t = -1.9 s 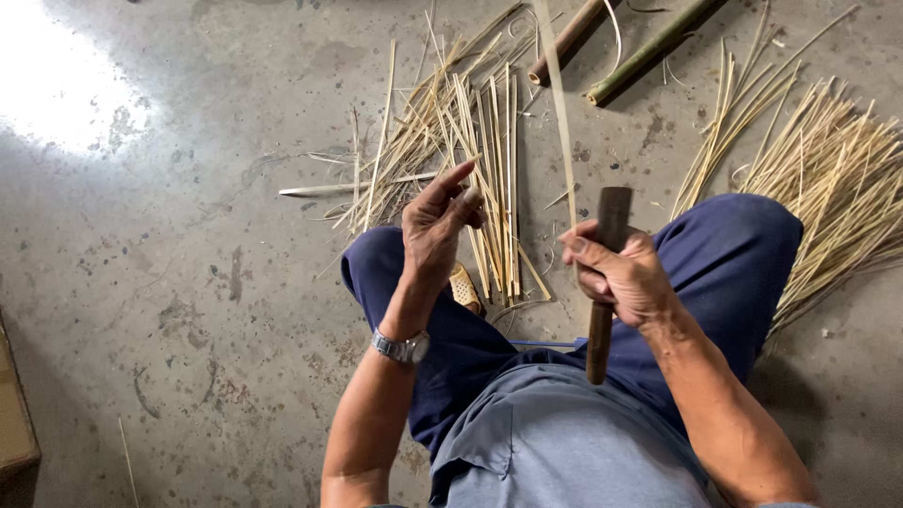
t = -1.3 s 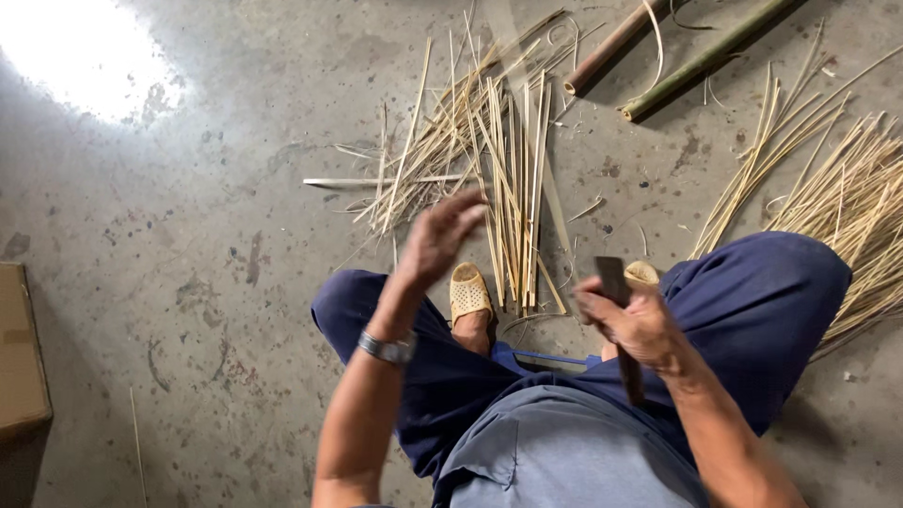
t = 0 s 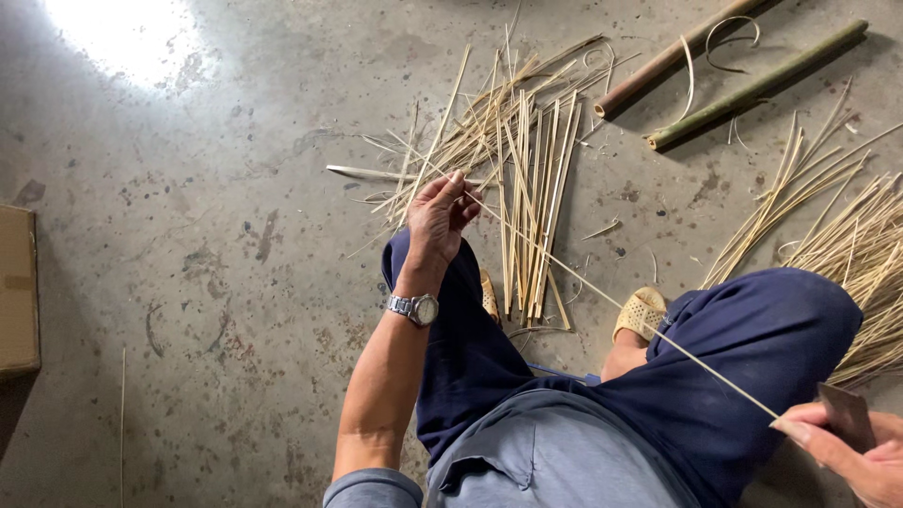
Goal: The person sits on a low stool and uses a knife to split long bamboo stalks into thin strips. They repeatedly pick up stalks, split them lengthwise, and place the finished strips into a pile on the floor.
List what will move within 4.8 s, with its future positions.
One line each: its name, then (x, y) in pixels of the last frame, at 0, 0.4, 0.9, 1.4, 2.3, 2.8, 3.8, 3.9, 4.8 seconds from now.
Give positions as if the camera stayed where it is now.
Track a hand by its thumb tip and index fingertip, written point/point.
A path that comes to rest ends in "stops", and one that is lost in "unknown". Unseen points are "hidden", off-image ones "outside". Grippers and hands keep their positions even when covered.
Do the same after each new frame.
wooden-handled knife: (851, 423) (817, 437) (700, 402) (669, 387) (640, 394) (635, 392) (667, 391) (672, 391) (658, 393)
long thin bamboo strip: (586, 282) (575, 293) (499, 112) (620, 178) (855, 246) (859, 243) (806, 240) (808, 244) (758, 257)
left hand: (453, 176)/(458, 175) (407, 147)/(418, 147) (564, 242)/(575, 209) (568, 266)/(580, 261) (575, 333)/(586, 334) (581, 350)/(584, 342) (561, 361)/(564, 348) (553, 364)/(558, 352) (557, 367)/(560, 358)
right hand: (796, 430)/(789, 424) (767, 440)/(764, 437) (662, 357)/(654, 362) (694, 321)/(658, 319) (608, 353)/(583, 304) (606, 358)/(579, 327) (640, 338)/(618, 317) (647, 338)/(626, 314) (623, 345)/(606, 320)

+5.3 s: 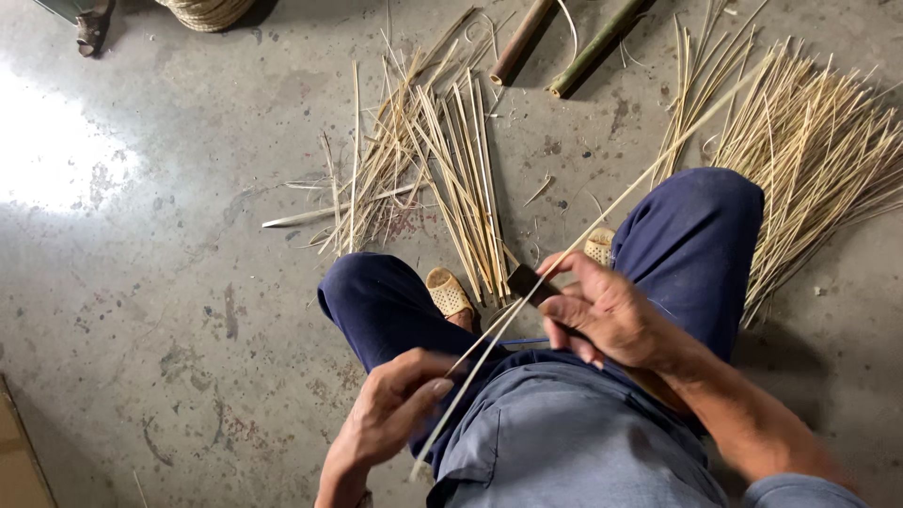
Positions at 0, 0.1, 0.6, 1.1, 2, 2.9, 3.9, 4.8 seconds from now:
wooden-handled knife: (595, 339) (571, 352) (577, 345) (589, 321) (602, 300) (601, 188) (624, 198) hidden
long thin bamboo strip: (571, 251) (537, 271) (506, 313) (492, 317) (468, 349) (470, 263) (642, 66) hidden
left hand: (448, 381)/(462, 370) (457, 361)/(472, 331) (474, 367)/(477, 364) (452, 366)/(469, 349) (459, 365)/(462, 361) (415, 345)/(422, 343) (578, 203)/(580, 195) (519, 301)/(512, 297)
right hand: (555, 299)/(535, 283) (528, 318)/(513, 300) (531, 311)/(519, 293) (542, 279)/(530, 260) (563, 244)/(547, 235) (574, 132)/(575, 142) (615, 129)/(610, 136) (635, 203)/(646, 211)

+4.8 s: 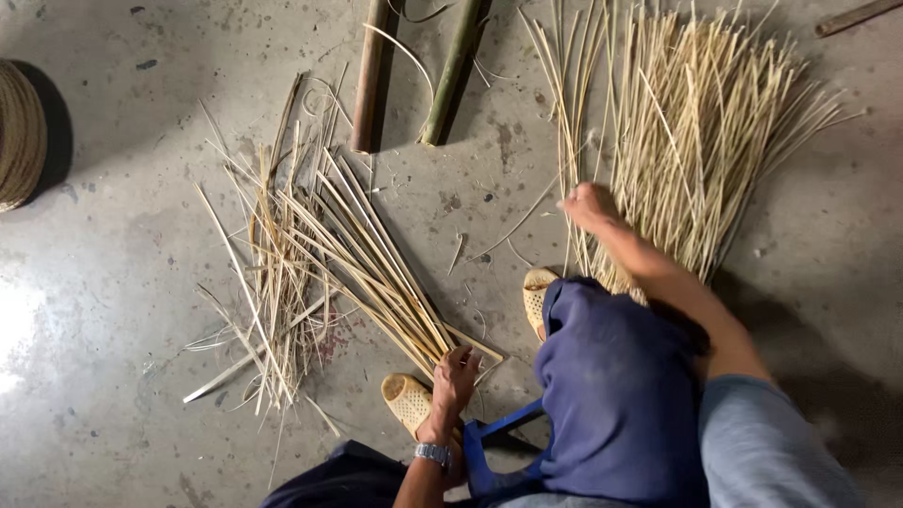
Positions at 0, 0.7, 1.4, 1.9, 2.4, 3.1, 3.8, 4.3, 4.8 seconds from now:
wooden-handled knife: hidden (527, 208) (533, 247) (527, 253) (535, 252) (552, 244) (580, 230) (501, 445) (657, 370)
flat pale bamboo strip: hidden hidden hidden hidden hidden (365, 300) (381, 293) (242, 457) (397, 404)
left hand: (478, 354)/(470, 345) (483, 353)/(475, 348) (402, 297)/(401, 301) (434, 296)/(424, 299) (429, 300)/(431, 299) (376, 295)/(368, 307) (369, 293)/(370, 285) (285, 454)/(280, 436) (168, 422)/(182, 399)
right hand: (556, 197)/(570, 204) (489, 157)/(491, 161) (492, 198)/(491, 209) (495, 219)/(485, 231) (502, 224)/(497, 233) (628, 219)/(622, 203) (576, 243)/(560, 209) (458, 476)/(460, 437) (633, 408)/(646, 395)

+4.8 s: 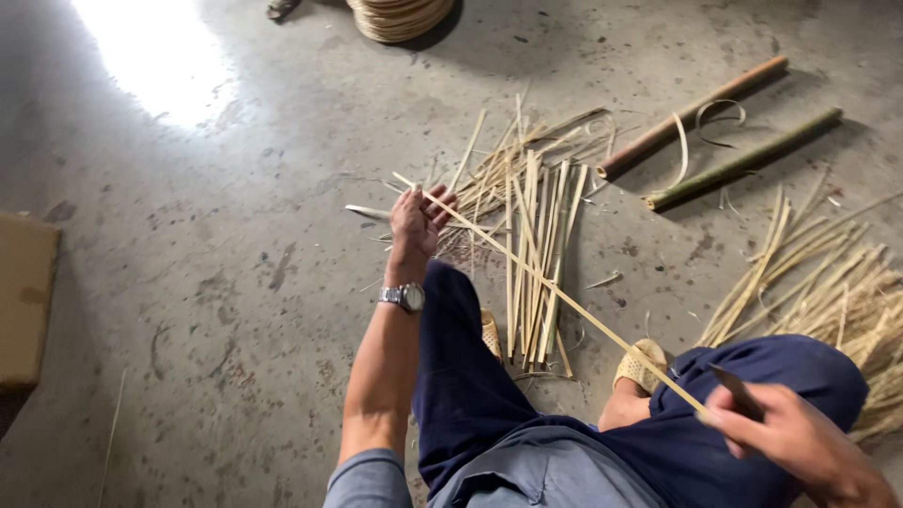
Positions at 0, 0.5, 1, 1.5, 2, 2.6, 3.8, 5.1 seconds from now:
wooden-handled knife: (748, 402) (763, 415) (671, 438) (681, 476) (622, 403) (567, 418) (612, 437) (619, 435)
flat pale bamboo strip: (550, 286) (541, 289) (400, 224) (504, 291) (489, 335) (457, 355) (476, 366) (476, 371)
left hand: (414, 185)/(426, 183) (358, 166)/(366, 173) (435, 255)/(454, 264) (559, 351)/(566, 336) (519, 373)/(517, 349) (495, 398)/(494, 378) (540, 431)/(541, 400) (542, 438)/(545, 404)
right hand: (708, 416)/(719, 421) (726, 420)/(732, 421) (658, 387)/(646, 388) (653, 392)/(628, 372) (588, 401)/(565, 369) (535, 416)/(517, 387) (573, 453)/(550, 419) (586, 454)/(559, 420)

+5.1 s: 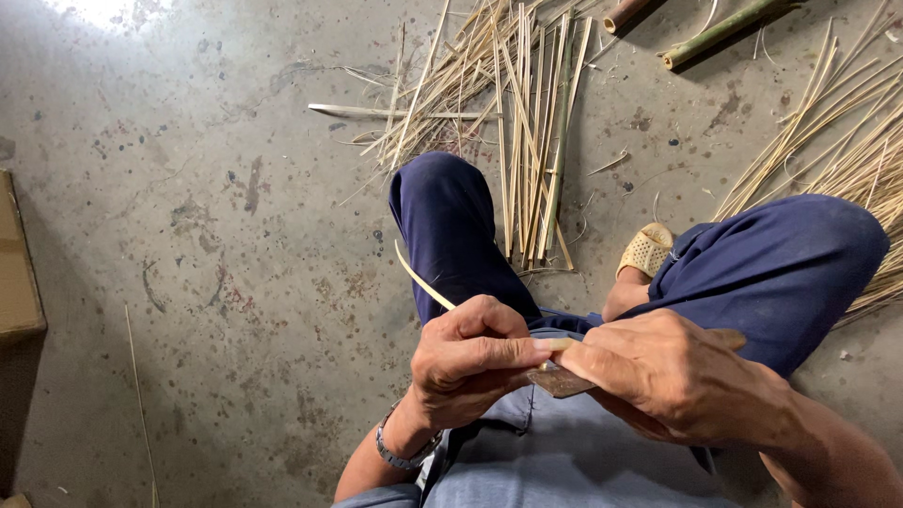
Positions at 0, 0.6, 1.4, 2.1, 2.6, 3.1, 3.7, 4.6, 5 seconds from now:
wooden-handled knife: (628, 363) (643, 367) (656, 363) (646, 356) (640, 349) (647, 330) (638, 321) (649, 308) (631, 309)
flat pale bamboo strip: (463, 313) (467, 320) (511, 330) (580, 344) (600, 340) (648, 326) (665, 315) (684, 305) (691, 305)
left hand: (544, 378)/(546, 344) (560, 381)/(555, 358) (535, 364)/(528, 307) (532, 363)/(535, 315) (532, 347)/(526, 323) (513, 341)/(517, 303) (533, 344)/(534, 294) (509, 308)/(511, 289) (543, 313)/(545, 291)
right hand: (592, 384)/(561, 356) (597, 385)/(604, 377) (609, 373)/(586, 346) (602, 352)/(590, 337) (613, 357)/(603, 340) (617, 350)/(601, 333) (603, 339)/(598, 327) (630, 328)/(597, 309) (602, 333)/(600, 320)

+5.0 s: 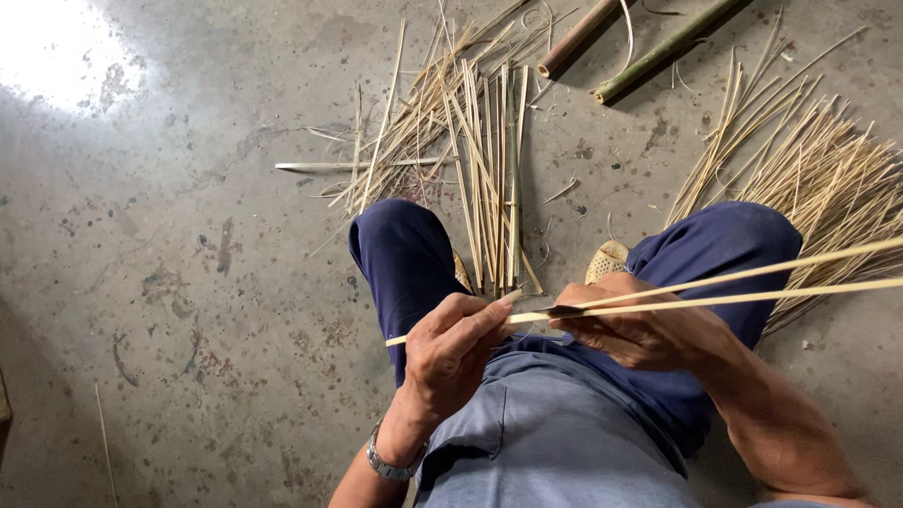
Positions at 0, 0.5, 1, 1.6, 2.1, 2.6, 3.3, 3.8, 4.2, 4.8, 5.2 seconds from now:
wooden-handled knife: (593, 313) (594, 316) (595, 311) (594, 309) (634, 316) (624, 324) (598, 293) (586, 285) (581, 302) (623, 321) (631, 313)
flat pale bamboo strip: (642, 302) (668, 297) (683, 292) (692, 289) (627, 218) (558, 225) (481, 141) (423, 124) (414, 150) (391, 179) (155, 69)
thin split bamboo sliver: hidden hidden hidden hidden hidden hidden hidden (502, 102) (499, 164) stops
left hand: (508, 323)/(507, 302) (492, 336)/(491, 311) (502, 329)/(499, 293) (511, 336)/(512, 294) (585, 291)/(607, 282) (549, 257)/(564, 256) (490, 145)/(502, 137) (460, 175)/(467, 165) (452, 182)/(460, 174) (291, 106)/(309, 121) outside
right hand: (570, 338)/(567, 327) (580, 342)/(562, 327) (573, 333)/(567, 322) (568, 337)/(563, 324) (577, 347)/(558, 340) (565, 360)/(540, 346) (550, 278)/(547, 275) (544, 243)/(550, 243) (525, 279)/(528, 286) (567, 294)/(572, 306) (583, 268)/(578, 259)

